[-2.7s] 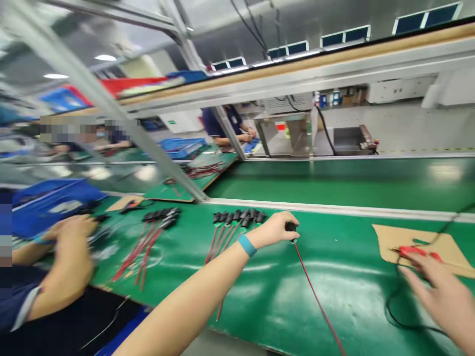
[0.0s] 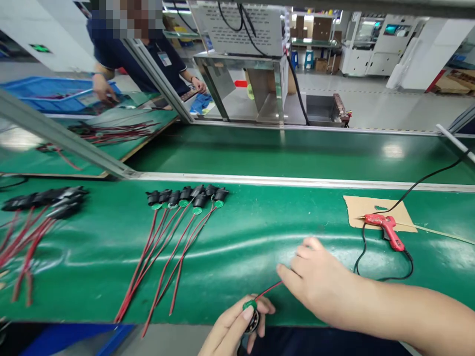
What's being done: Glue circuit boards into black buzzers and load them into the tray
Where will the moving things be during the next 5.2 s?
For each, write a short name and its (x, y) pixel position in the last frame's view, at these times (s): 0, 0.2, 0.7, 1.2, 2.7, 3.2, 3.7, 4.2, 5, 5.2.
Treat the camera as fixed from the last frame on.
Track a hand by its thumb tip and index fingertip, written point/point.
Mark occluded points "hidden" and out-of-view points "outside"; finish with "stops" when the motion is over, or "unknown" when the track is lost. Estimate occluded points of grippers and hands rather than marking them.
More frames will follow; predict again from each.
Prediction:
red hot glue gun: (384, 224) (384, 224) (384, 224) (384, 224) (382, 222) (393, 225) (377, 263) (370, 273) stops
black buzzer with green circuit board and red wire: (251, 316) (296, 303) (331, 302) (332, 297) (314, 291) (322, 260) (330, 262) (331, 265) (333, 270) (334, 271)
left hand: (255, 303)/(271, 311) (300, 289)/(311, 311) (334, 302)/(338, 313) (334, 295)/(340, 302) (311, 273)/(322, 281) (320, 244)/(329, 251) (332, 246)/(338, 252) (335, 247)/(340, 256) (338, 248)/(344, 262) (339, 248)/(345, 262)
right hand: (292, 284)/(285, 279) (338, 294)/(330, 293) (342, 299)/(331, 292) (345, 302)/(334, 295) (374, 228)/(378, 224) (394, 230)/(393, 236) (378, 273)/(370, 263) (378, 282)/(370, 275) (378, 283)/(372, 279) (379, 280)/(374, 280)

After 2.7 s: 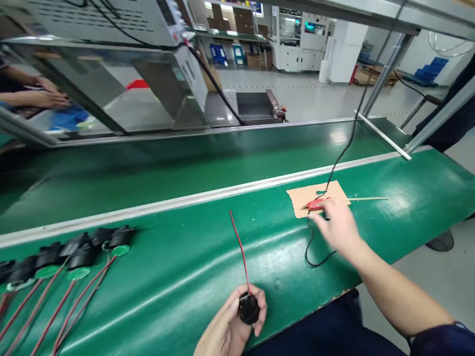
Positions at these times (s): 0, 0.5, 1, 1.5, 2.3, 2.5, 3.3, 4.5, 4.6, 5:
red hot glue gun: (319, 206) (330, 204) (317, 247) (311, 260) (306, 262) (306, 263) (307, 270) (305, 266) (305, 266) (357, 215)
black buzzer with green circuit board and red wire: (249, 309) (262, 268) (270, 266) (269, 270) stops
left hand: (243, 291)/(259, 292) (257, 253)/(269, 255) (268, 250)/(280, 252) (268, 250)/(281, 255) (273, 249)/(286, 259) (274, 249)/(286, 259) (274, 247)/(286, 263) (272, 248)/(284, 260) (272, 248)/(285, 260) (268, 248)/(282, 256)
right hand: (307, 215)/(313, 210) (327, 211)/(331, 215) (314, 257)/(307, 251) (314, 266)/(306, 263) (310, 268)/(306, 266) (309, 266)/(307, 267) (315, 271)/(305, 266) (313, 269)/(306, 263) (313, 268)/(305, 263) (350, 228)/(349, 226)

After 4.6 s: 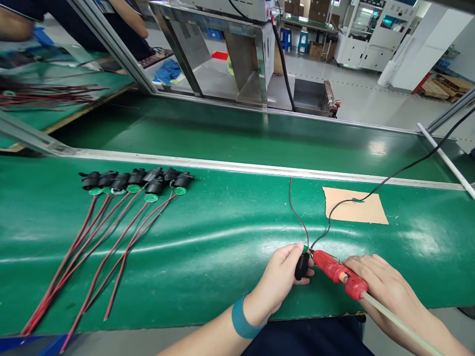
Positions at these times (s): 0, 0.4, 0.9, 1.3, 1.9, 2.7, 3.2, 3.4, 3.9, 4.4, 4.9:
red hot glue gun: (340, 274) (405, 243) (383, 237) stops
black buzzer with green circuit board and red wire: (302, 265) (299, 263) (289, 261) (282, 278) (268, 272) (271, 278) (277, 285) (276, 284) (268, 279) (269, 289) (263, 282)
left hand: (306, 241)/(312, 257) (303, 240)/(309, 251) (292, 240)/(298, 246) (283, 263)/(294, 267) (266, 270)/(277, 263) (276, 275)/(285, 280) (284, 282)/(288, 286) (282, 279)/(286, 280) (272, 275)/(276, 264) (266, 284)/(277, 286) (264, 280)/(272, 278)
right hand: (353, 282)/(342, 272) (394, 254)/(390, 251) (386, 247)/(384, 252) (298, 236)/(304, 256) (277, 262)/(278, 274) (284, 279)/(292, 299) (288, 283)/(298, 301) (293, 288)/(288, 298) (285, 271)/(287, 281) (285, 283)/(283, 299) (279, 281)/(283, 293)

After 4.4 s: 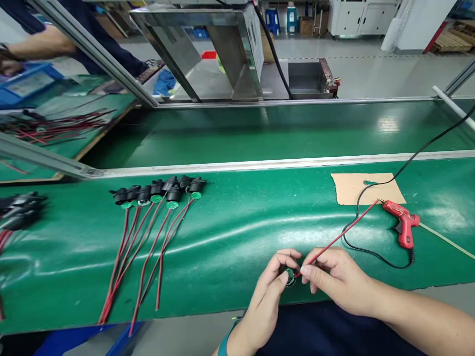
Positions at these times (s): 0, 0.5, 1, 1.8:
black buzzer with green circuit board and red wire: (288, 276) (281, 269) (281, 272) (276, 270)
left hand: (285, 271)/(295, 272) (282, 268)/(289, 266) (276, 275)/(285, 264) (264, 303)/(278, 260)
right hand: (301, 269)/(302, 284) (296, 268)/(301, 278) (289, 274)/(293, 283) (288, 280)/(293, 287)

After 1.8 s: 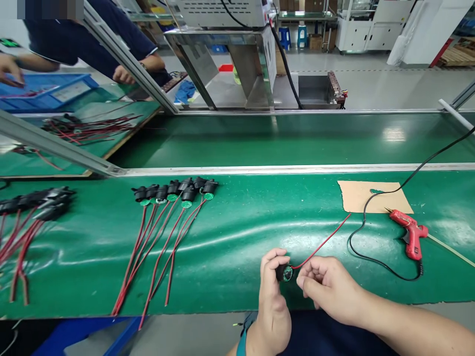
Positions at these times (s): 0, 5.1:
black buzzer with green circuit board and red wire: (284, 272) outside
left hand: (273, 302)/(286, 262) outside

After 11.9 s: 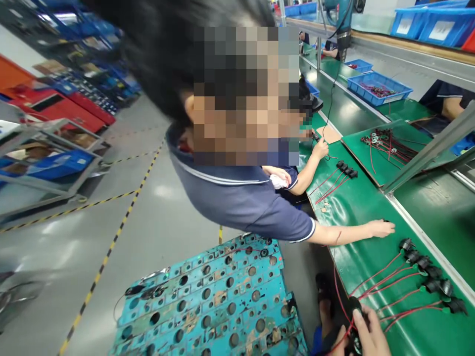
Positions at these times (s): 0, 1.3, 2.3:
black buzzer with green circuit board and red wire: (350, 346) (231, 273) (226, 274)
left hand: (341, 301)/(336, 281) (232, 268)/(239, 266) (231, 268)/(234, 270)

